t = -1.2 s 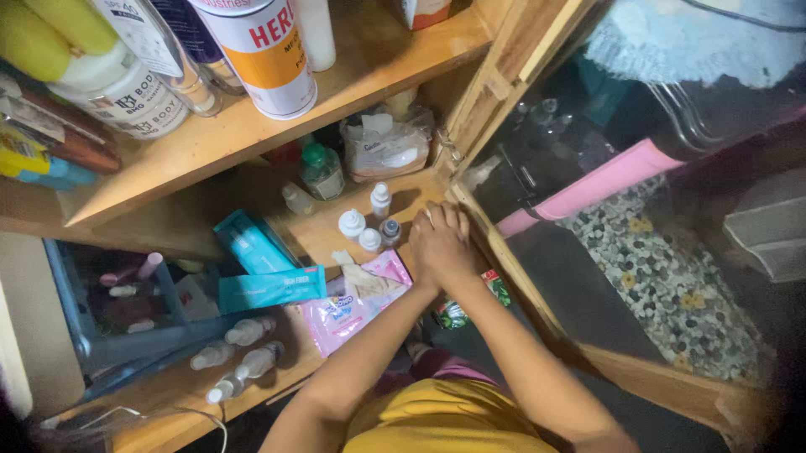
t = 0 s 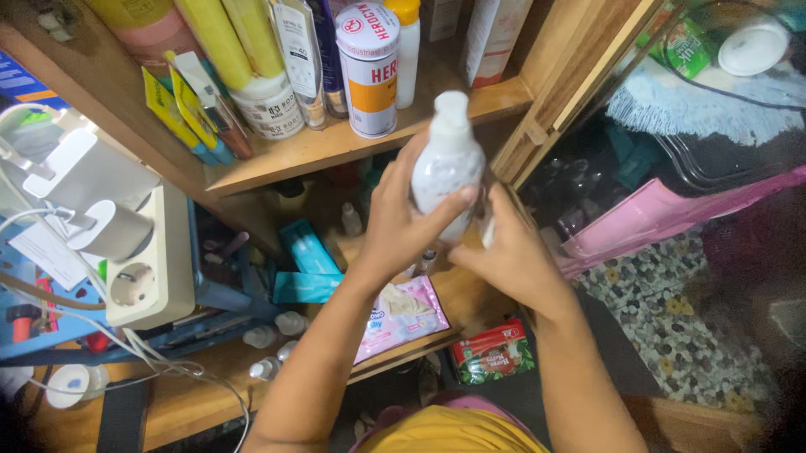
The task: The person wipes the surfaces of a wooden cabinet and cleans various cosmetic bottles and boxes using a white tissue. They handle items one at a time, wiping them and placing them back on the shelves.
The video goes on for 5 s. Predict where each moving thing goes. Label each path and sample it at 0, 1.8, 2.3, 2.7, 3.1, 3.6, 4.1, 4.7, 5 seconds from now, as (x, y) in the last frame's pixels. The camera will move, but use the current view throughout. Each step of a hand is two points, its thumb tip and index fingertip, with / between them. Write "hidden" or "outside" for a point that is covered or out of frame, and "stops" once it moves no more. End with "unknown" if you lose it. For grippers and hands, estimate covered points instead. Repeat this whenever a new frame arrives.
crumpled white tissue: (489, 232) hidden hidden (493, 73) (481, 65) (450, 51) (449, 53) (469, 207) (442, 220)
large white pump bottle: (447, 170) (419, 15) hidden hidden hidden hidden hidden hidden hidden
tall white and red carton: (495, 40) (495, 40) (495, 40) (495, 40) (475, 33) (439, 31) (438, 31) hidden hidden
right hand: (452, 236)/(475, 174) (430, 47)/(434, 12) (417, 28)/(424, 0) (470, 65)/(495, 37) (454, 67)/(482, 45) (422, 67)/(446, 36) (422, 67)/(442, 42) (467, 217)/(476, 184) (443, 226)/(444, 202)

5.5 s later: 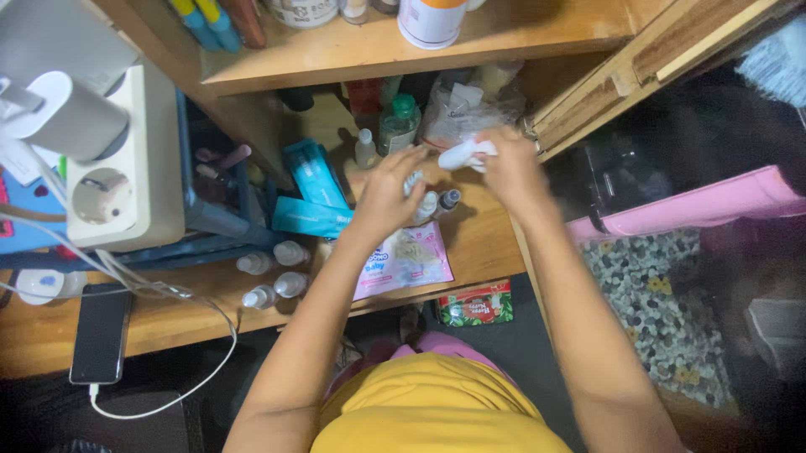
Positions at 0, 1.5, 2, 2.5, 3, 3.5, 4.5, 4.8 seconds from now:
crumpled white tissue: (482, 151) (515, 162) (513, 149) (437, 201) (584, 104) outside hidden hidden
white spray bottle with orange label: (458, 156) (446, 183) (443, 177) (407, 137) (630, 18) outside hidden hidden
left hand: (425, 182)/(424, 149) (432, 217)/(402, 184) (439, 222)/(416, 175) (397, 157)/(408, 144) (574, 81)/(579, 12) (601, 11)/outside (575, 15)/outside (542, 74)/(550, 25)
right hand: (486, 159)/(479, 141) (506, 162)/(470, 138) (506, 149)/(467, 124) (458, 204)/(446, 162) (564, 81)/(590, 58) outside unknown

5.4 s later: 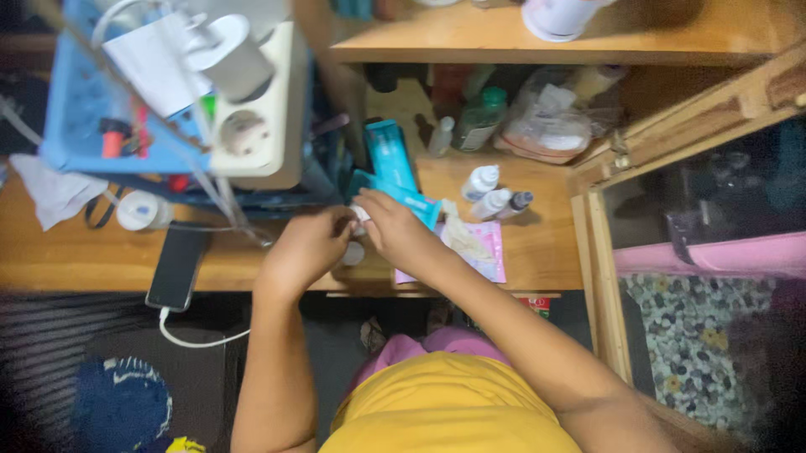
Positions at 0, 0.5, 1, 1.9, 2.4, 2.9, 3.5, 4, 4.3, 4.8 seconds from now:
crumpled white tissue: (360, 216) (376, 221) (508, 183) (584, 193) (564, 219) (499, 229) (576, 167) (582, 198) (508, 211) (544, 166)
white spray bottle with red stripe: (359, 223) (362, 223) (446, 220) (546, 231) (506, 181) (499, 267) (541, 212) (500, 172) (501, 174) (509, 170)
left hand: (352, 226)/(355, 219) (350, 247)/(339, 212) (433, 257)/(449, 205) (526, 260)/(514, 198) (505, 226)/(490, 173) (464, 238)/(517, 309) (523, 255)/(522, 196) (510, 211)/(479, 156) (497, 219)/(488, 172) (501, 202)/(500, 170)
right hand: (371, 219)/(360, 198) (389, 220)/(370, 210) (559, 178)/(516, 141) (570, 245)/(582, 187) (568, 232)/(583, 203) (549, 277)/(510, 219) (578, 221)/(567, 177) (585, 227)/(600, 172) (530, 224)/(511, 191) (540, 181)/(531, 142)

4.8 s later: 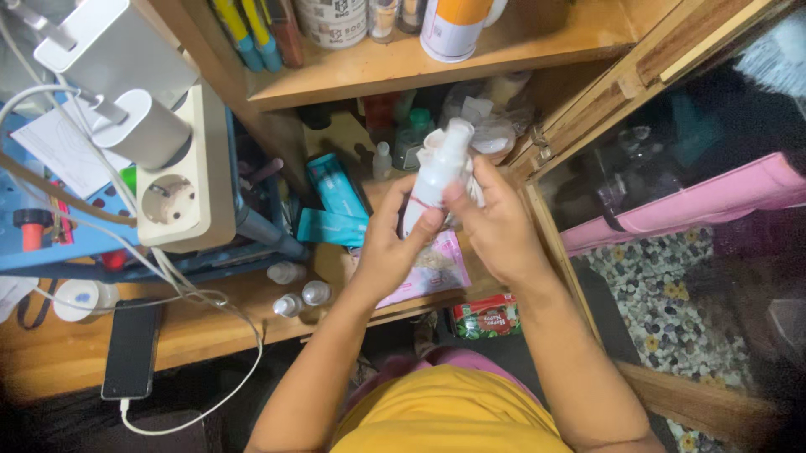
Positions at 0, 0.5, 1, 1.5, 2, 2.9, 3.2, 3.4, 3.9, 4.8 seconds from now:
crumpled white tissue: (463, 170) (466, 151) (500, 188) (625, 19) outside (462, 152) (317, 260) (326, 273) (360, 320) (299, 354)
white spray bottle with red stripe: (436, 180) (429, 186) (462, 139) outside hidden hidden hidden hidden hidden hidden
white spray bottle with purple label: (315, 294) (315, 294) (315, 294) (315, 294) (315, 294) (315, 294) (315, 294) (314, 291) (322, 344) (267, 415)
left hand: (436, 210)/(429, 181) (438, 206)/(412, 174) (467, 170)/(451, 127) (622, 37)/outside outside (429, 236)/(438, 186) (289, 329)/(288, 313) (291, 364)/(286, 351) (334, 375)/(326, 318) (244, 444)/(309, 380)
right hand: (462, 184)/(448, 151) (468, 185)/(444, 162) (479, 205)/(489, 163) (609, 8)/outside outside (435, 156)/(443, 134) (322, 295)/(297, 263) (319, 297)/(306, 281) (338, 344)/(330, 317) (294, 391)/(279, 328)

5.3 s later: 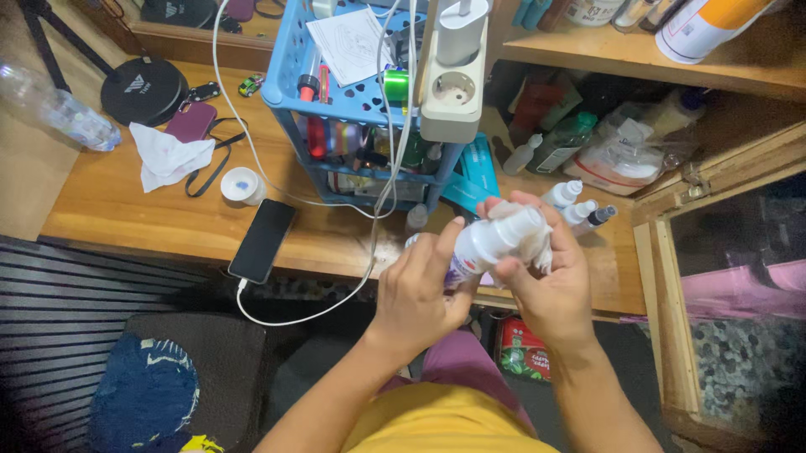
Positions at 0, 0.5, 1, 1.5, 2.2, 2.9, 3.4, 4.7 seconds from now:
crumpled white tissue: (535, 239) (549, 231) (633, 236) (794, 172) outside outside (603, 175) (640, 176)
white spray bottle with purple label: (489, 245) (490, 249) (529, 168) outside outside outside hidden outside
white spray bottle with yellow label: (417, 246) (417, 246) (417, 246) (417, 246) (417, 246) (417, 246) hidden (616, 207)
left hand: (477, 283)/(464, 221) (480, 287)/(479, 229) (545, 207)/(529, 153) (794, 143)/(798, 90) outside outside (589, 184)/(581, 166) (603, 229)/(606, 215)
right hand: (509, 255)/(514, 203) (526, 247)/(529, 199) (627, 231)/(618, 210) (754, 158)/outside outside outside (602, 187)/(603, 160) (625, 181)/(610, 164)

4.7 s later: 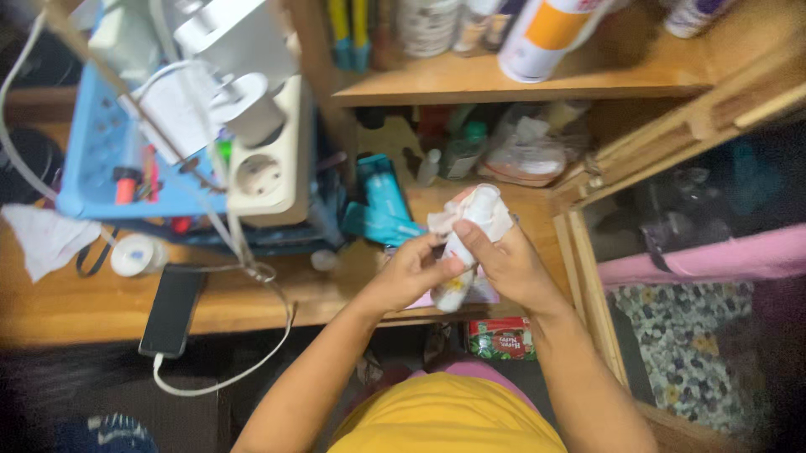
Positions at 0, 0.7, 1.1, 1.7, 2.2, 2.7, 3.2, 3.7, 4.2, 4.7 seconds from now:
crumpled white tissue: (476, 216) (691, 147) (669, 71) (645, 39) (620, 74) (592, 113) (560, 156) (448, 211) (369, 249) (399, 214)
white spray bottle with yellow label: (463, 249) (743, 9) outside outside outside outside hidden hidden hidden hidden
white spray bottle with magenta label: (325, 259) (325, 259) (325, 259) (325, 259) (325, 259) (325, 259) (325, 263) (325, 266) (359, 271) (387, 247)
left hand: (462, 267)/(471, 245) (713, 58)/outside (664, 42)/outside (650, 53)/(652, 2) (714, 16)/outside (713, 17)/outside (525, 208)/(531, 168) (338, 285)/(326, 282) (358, 295)/(346, 277) (397, 261)/(371, 233)
right hand: (459, 228)/(452, 204) (667, 144)/(697, 111) (677, 63)/(688, 38) (654, 26)/(649, 36) (645, 20)/(642, 30) (657, 16)/(643, 25) (583, 149)/(568, 130) (340, 279)/(317, 269) (368, 247)/(357, 241) (390, 233)/(387, 219)

